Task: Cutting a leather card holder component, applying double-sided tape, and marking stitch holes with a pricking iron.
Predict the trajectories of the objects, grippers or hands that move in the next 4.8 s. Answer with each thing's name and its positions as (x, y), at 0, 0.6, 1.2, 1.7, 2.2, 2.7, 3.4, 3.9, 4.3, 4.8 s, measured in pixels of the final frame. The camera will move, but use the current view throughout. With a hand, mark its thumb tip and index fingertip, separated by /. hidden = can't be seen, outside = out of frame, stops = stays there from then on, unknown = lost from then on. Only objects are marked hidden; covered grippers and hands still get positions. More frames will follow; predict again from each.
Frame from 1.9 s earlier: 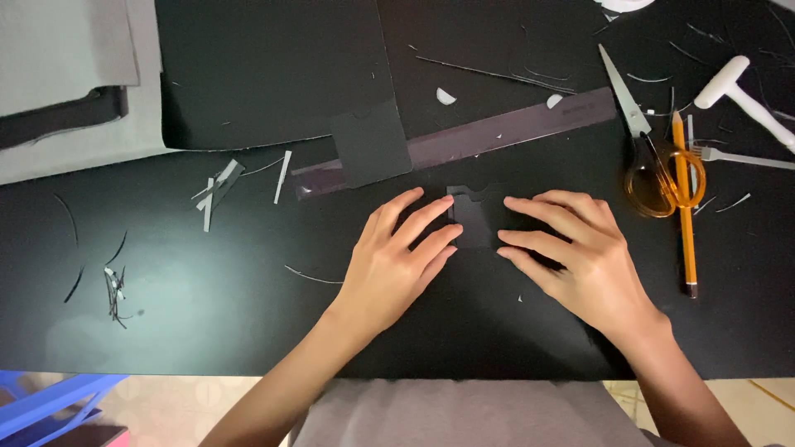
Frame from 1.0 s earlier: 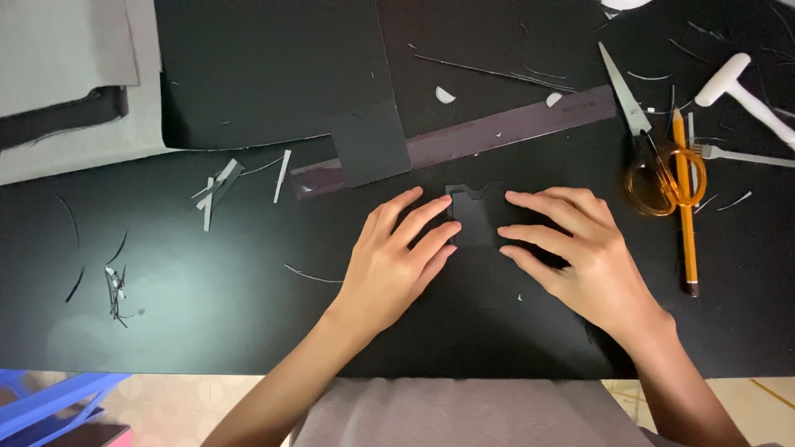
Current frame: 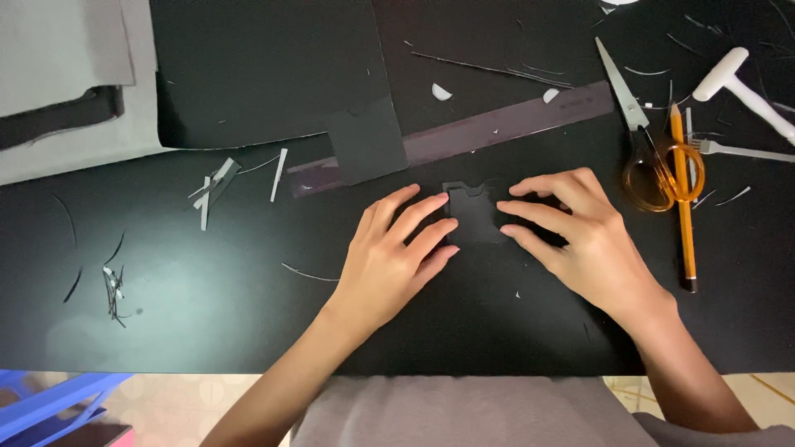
left hand: (452, 242)/(449, 224) (454, 229)/(446, 227) (454, 228)/(450, 221) (454, 224)/(448, 218) (456, 221)/(448, 217) (459, 221)/(447, 196) (446, 230)/(448, 221) (443, 226)/(449, 222) stops
right hand: (506, 230)/(500, 207) (508, 227)/(499, 202) (504, 228)/(499, 204) (504, 224)/(500, 204) (509, 224)/(508, 196) (659, 180)/(660, 166) (513, 234)/(508, 221) stops

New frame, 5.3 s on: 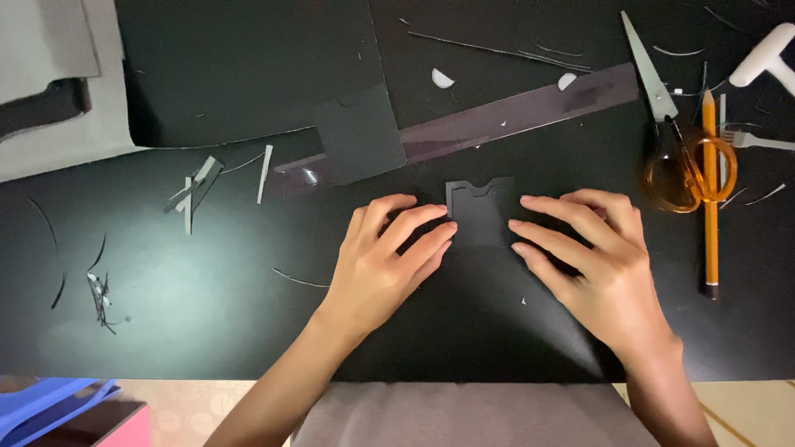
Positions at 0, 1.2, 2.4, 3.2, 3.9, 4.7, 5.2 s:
right hand: (521, 239)/(514, 225) (519, 235)/(515, 222) (519, 235)/(513, 224) (520, 235)/(515, 220) (533, 229)/(519, 216) (529, 238)/(507, 239) (527, 239)/(508, 241)

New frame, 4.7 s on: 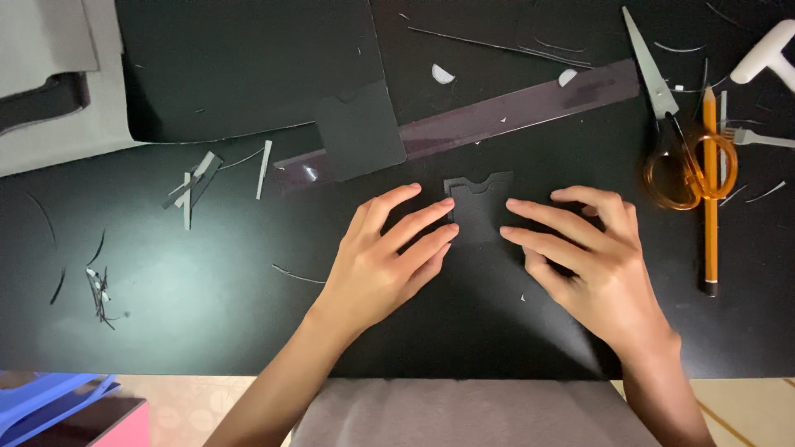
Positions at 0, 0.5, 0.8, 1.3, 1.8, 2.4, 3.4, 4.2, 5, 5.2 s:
left hand: (443, 234)/(450, 231) (444, 235)/(451, 231) (444, 238)/(451, 231) (448, 235)/(448, 231) (454, 236)/(458, 222) (457, 231)/(459, 222) (458, 233)/(459, 214) stops
right hand: (529, 235)/(507, 235) (527, 235)/(507, 237) (527, 235)/(507, 236) (527, 235)/(507, 235) (527, 235)/(507, 235) (505, 225)/(503, 210) (501, 231)/(505, 212) stops

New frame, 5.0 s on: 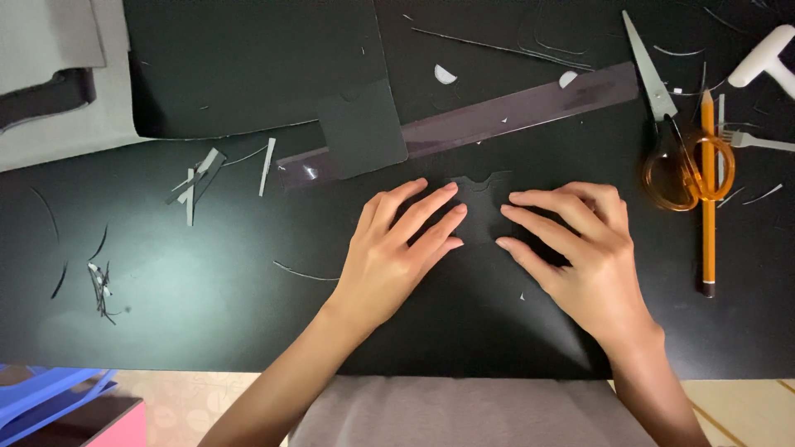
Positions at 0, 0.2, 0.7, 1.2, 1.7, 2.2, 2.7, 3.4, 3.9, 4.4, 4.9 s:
left hand: (458, 233)/(459, 211) (458, 234)/(461, 211) (456, 232)/(459, 211) (456, 228)/(460, 209) (459, 223)/(458, 208) (460, 227)/(458, 209) (457, 224)/(457, 221) (453, 237)/(452, 239) (436, 229)/(437, 233) (452, 248)/(452, 235) (449, 246)/(451, 235)
right hand: (503, 231)/(506, 208) (502, 231)/(505, 208) (502, 235)/(506, 209) (514, 228)/(506, 212) (512, 222)/(509, 209) (514, 225)/(508, 211) (511, 228)/(508, 212) (515, 233)/(493, 217) (550, 213)/(530, 198) (496, 239)/(488, 213) (496, 231)/(485, 220)

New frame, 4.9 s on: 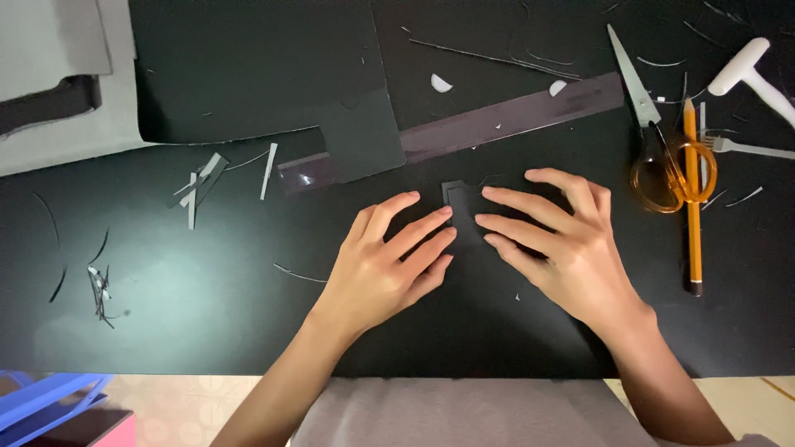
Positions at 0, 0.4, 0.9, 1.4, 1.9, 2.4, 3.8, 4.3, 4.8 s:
left hand: (446, 246)/(448, 236) (445, 246)/(449, 235) (445, 248)/(449, 237) (448, 250)/(447, 228) (448, 246)/(446, 221) (447, 243)/(445, 220) (439, 234)/(448, 215) (448, 236)/(451, 199) (453, 235)/(447, 195)
right hand: (491, 232)/(481, 221) (493, 231)/(481, 221) (520, 215)/(511, 207) (518, 221)/(509, 213) (517, 225)/(510, 214) (514, 234)/(514, 235) (506, 249)/(524, 185) (504, 245)/(526, 197) (502, 247)/(521, 195)

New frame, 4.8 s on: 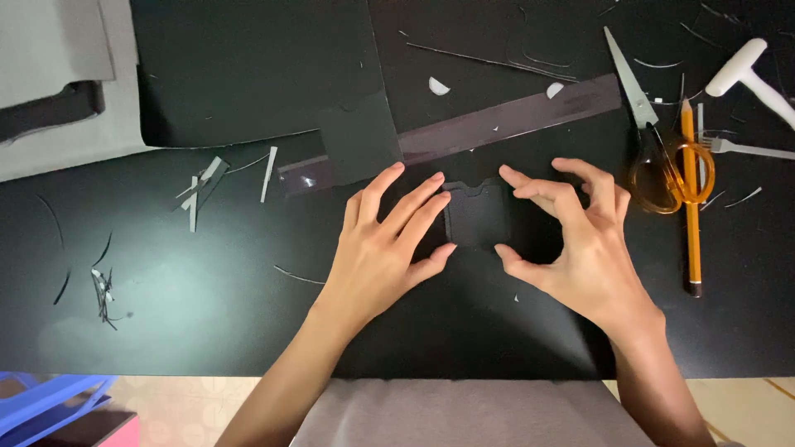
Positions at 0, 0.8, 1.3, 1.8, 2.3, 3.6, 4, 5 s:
white double-sided tape roll: hidden hidden hidden hidden hidden outside outside (597, 2)
left hand: (451, 237)/(445, 197) (447, 236)/(446, 198) (432, 237)/(431, 228) (436, 242)/(435, 229) (444, 248)/(444, 236) (442, 244)/(439, 232) (446, 241)/(447, 228) (558, 103)/(567, 53)
right hand: (500, 248)/(519, 197) (501, 247)/(517, 196) (523, 236)/(531, 204) (525, 228)/(518, 224) (501, 237)/(507, 204) (600, 198)/(606, 185) (769, 25)/outside (545, 112)/(572, 79)

